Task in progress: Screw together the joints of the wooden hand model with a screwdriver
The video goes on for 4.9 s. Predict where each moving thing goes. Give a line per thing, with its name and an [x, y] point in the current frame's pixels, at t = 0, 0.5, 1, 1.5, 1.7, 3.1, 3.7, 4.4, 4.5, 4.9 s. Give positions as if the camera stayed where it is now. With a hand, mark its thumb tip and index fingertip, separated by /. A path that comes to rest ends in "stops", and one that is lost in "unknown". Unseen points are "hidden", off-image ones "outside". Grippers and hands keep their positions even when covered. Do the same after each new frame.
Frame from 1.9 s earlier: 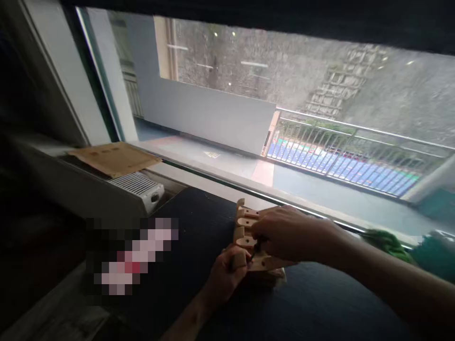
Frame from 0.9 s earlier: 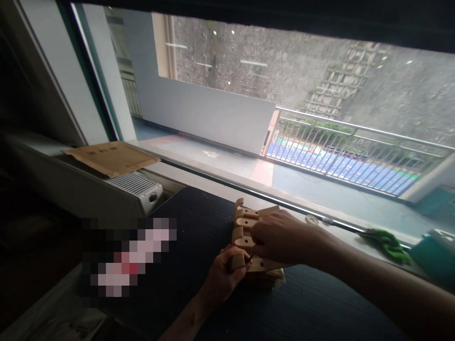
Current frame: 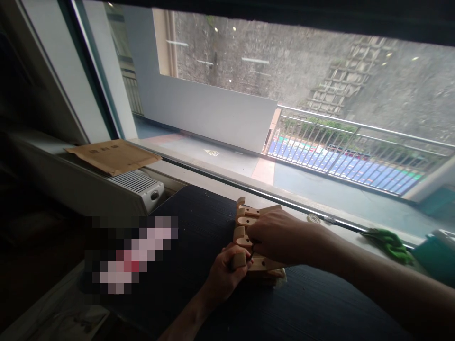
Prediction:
right hand: [256, 246]/[263, 251] [254, 242]/[261, 248] [254, 248]/[259, 253] [262, 244]/[262, 245] [254, 245]/[261, 251] [266, 244]/[262, 248] [264, 245]/[264, 249] [257, 245]/[265, 250] [256, 244]/[267, 250] [264, 248]/[270, 256]

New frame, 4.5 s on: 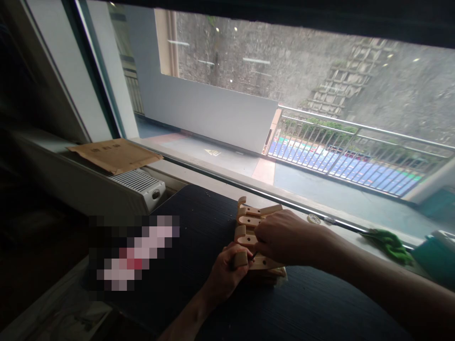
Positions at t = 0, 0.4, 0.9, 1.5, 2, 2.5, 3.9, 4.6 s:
black-handled screwdriver: [255, 253] [258, 246] [256, 249] [255, 252] [254, 249] [258, 245] [257, 248] [259, 241]
right hand: [258, 243]/[268, 249] [266, 247]/[271, 255] [260, 250]/[263, 255] [254, 249]/[261, 254] [256, 245]/[263, 251] [265, 248]/[271, 256] [266, 249]/[264, 256] [255, 245]/[265, 247]

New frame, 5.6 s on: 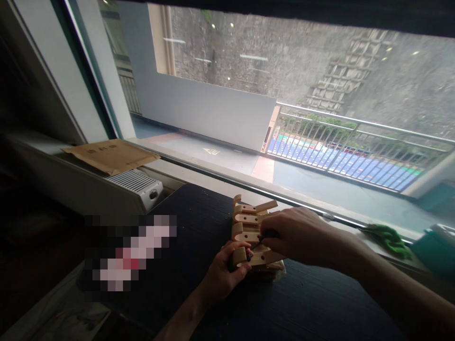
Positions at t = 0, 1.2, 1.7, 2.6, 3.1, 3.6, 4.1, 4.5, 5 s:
wooden hand model: [255, 242] [262, 230] stops
black-handled screwdriver: [265, 235] [267, 221] [268, 225] [261, 218] [259, 217] [261, 217] [261, 220] [262, 219] [262, 216]
left hand: [247, 266]/[250, 249] [258, 242]/[255, 233] [259, 243]/[253, 240] [255, 244]/[251, 240] [253, 242]/[250, 240] [253, 242]/[250, 240] [253, 240]/[251, 239] [253, 239]/[250, 237] [251, 241]/[251, 233]
right hand: [268, 238]/[272, 245] [263, 220]/[265, 224] [265, 222]/[266, 226] [257, 214]/[258, 213] [254, 215]/[254, 206] [256, 218]/[255, 207] [258, 218]/[255, 208] [257, 217]/[256, 211] [258, 207]/[257, 202]

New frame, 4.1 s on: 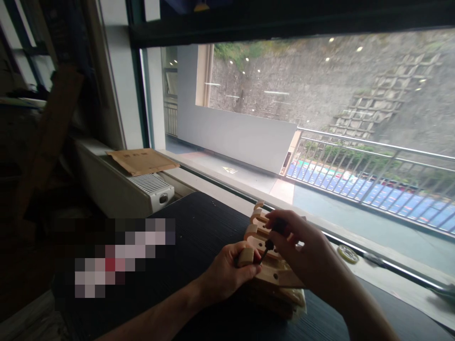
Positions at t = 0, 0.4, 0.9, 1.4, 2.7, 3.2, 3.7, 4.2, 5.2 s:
black-handled screwdriver: [273, 238] [275, 237] [274, 233] [294, 232] [277, 233] [280, 250] [282, 247] [286, 246] [325, 255]
small metal screw: hidden hidden hidden [256, 261] [256, 262] [257, 261] [265, 253] [266, 248] hidden
left hand: [261, 269]/[257, 266] [260, 267]/[257, 264] [258, 270]/[259, 258] [245, 271]/[257, 250] [252, 271]/[257, 258] [251, 270]/[258, 255] [247, 268]/[254, 241] [248, 272]/[254, 250] [250, 256]/[250, 235]
right hand: [268, 235]/[266, 220] [267, 232]/[266, 225] [270, 219]/[269, 213] [293, 215]/[292, 209] [273, 221]/[273, 221] [270, 248]/[265, 243] [266, 247]/[267, 258] [275, 251]/[269, 251] [311, 248]/[304, 249]

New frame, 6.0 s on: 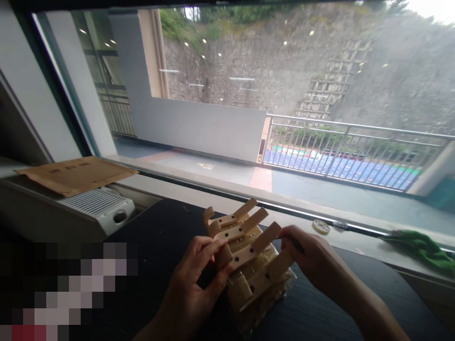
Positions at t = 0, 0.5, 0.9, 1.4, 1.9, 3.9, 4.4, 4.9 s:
wooden hand model: [250, 260] [245, 256] [240, 252] [241, 249] [242, 248] [255, 270] [250, 280] [251, 282]
black-handled screwdriver: [296, 245] [302, 241] [305, 239] hidden hidden hidden hidden [267, 313]
left hand: [225, 266]/[226, 250] [241, 292]/[239, 282] [236, 286]/[236, 278] [231, 279]/[237, 266] [226, 270]/[226, 246] [230, 333]/[233, 319] [241, 333]/[240, 327] [238, 336]/[238, 319]
right hand: [285, 239]/[279, 241] [284, 249]/[279, 253] [292, 237]/[289, 242] [250, 309]/[242, 317] [252, 316]/[245, 321] unknown

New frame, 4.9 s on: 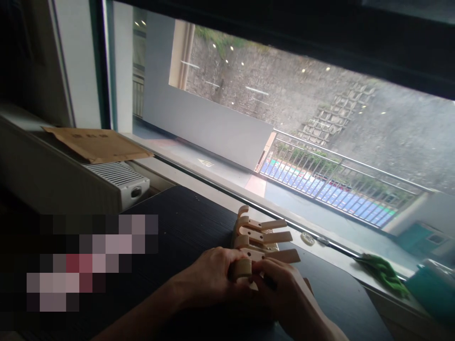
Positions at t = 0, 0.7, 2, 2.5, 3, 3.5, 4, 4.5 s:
wooden hand model: [260, 258] [261, 260] [264, 259] [263, 260] [263, 261] [265, 263] stops
black-handled screwdriver: [269, 280] [273, 300] [285, 296] [273, 253] [271, 251] [271, 254] [268, 249] [274, 249]
left hand: [250, 289]/[247, 282] [250, 284]/[247, 287] [249, 275]/[256, 262] [247, 277]/[255, 262] [245, 275]/[252, 267] [249, 275]/[255, 265] [249, 279]/[258, 265] [244, 280]/[260, 252]
right hand: [258, 277]/[249, 281] [262, 289]/[245, 281] [276, 281]/[260, 262] [278, 214]/[270, 209] [273, 214]/[264, 211] [271, 218]/[262, 222] [262, 229]/[255, 236] [265, 243]/[272, 255]

